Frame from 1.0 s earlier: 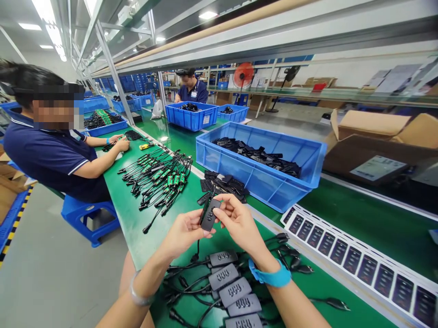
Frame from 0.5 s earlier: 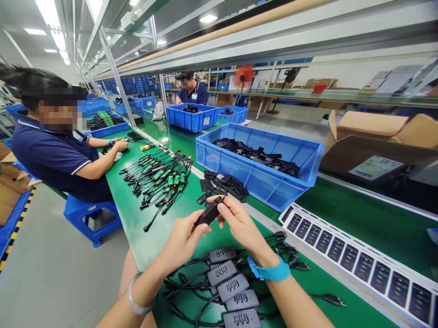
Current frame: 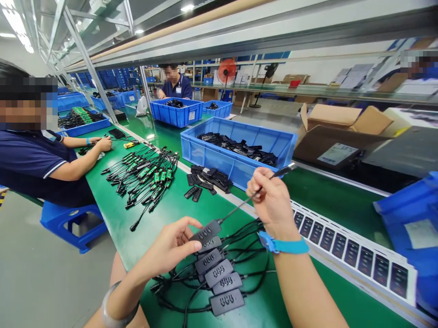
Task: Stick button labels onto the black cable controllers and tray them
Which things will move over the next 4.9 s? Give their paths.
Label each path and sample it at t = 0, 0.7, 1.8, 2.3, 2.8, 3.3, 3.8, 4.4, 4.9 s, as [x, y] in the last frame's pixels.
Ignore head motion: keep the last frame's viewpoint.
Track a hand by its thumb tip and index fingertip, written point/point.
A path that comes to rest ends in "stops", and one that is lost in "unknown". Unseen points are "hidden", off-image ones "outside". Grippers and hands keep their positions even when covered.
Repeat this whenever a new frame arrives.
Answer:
black cable controller: [206, 233] [202, 244] stops
cabled controller with green circuit board: hidden hidden [158, 184] [183, 201] [192, 210] [194, 214] [208, 242] [206, 250] [206, 250]
black controller cover: hidden hidden hidden [209, 201] [196, 208] [195, 211] [208, 240] [206, 248] [206, 248]
left hand: [203, 244]/[203, 232] [220, 300]/[214, 270] [163, 182]/[163, 181] [188, 210]/[189, 202] [206, 229]/[204, 210] [197, 222]/[201, 223] [206, 255]/[209, 244] [175, 194]/[171, 190] [178, 198]/[175, 194]
right hand: [254, 171]/[255, 174] [232, 193]/[225, 187] [214, 212]/[218, 204] [215, 205]/[213, 201] [197, 203]/[199, 196] [199, 199]/[195, 204] [236, 177]/[242, 177] [190, 200]/[198, 191] [210, 193]/[202, 190]

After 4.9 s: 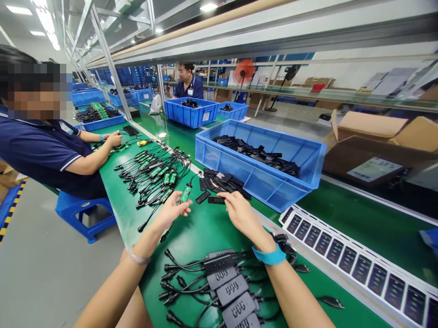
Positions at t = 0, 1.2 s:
cabled controller with green circuit board: [185, 194] [208, 223]
black controller cover: [216, 200] [210, 220]
left hand: [190, 202]/[187, 197] [220, 242]/[217, 224]
right hand: [226, 200]/[217, 196] [215, 208]/[222, 207]

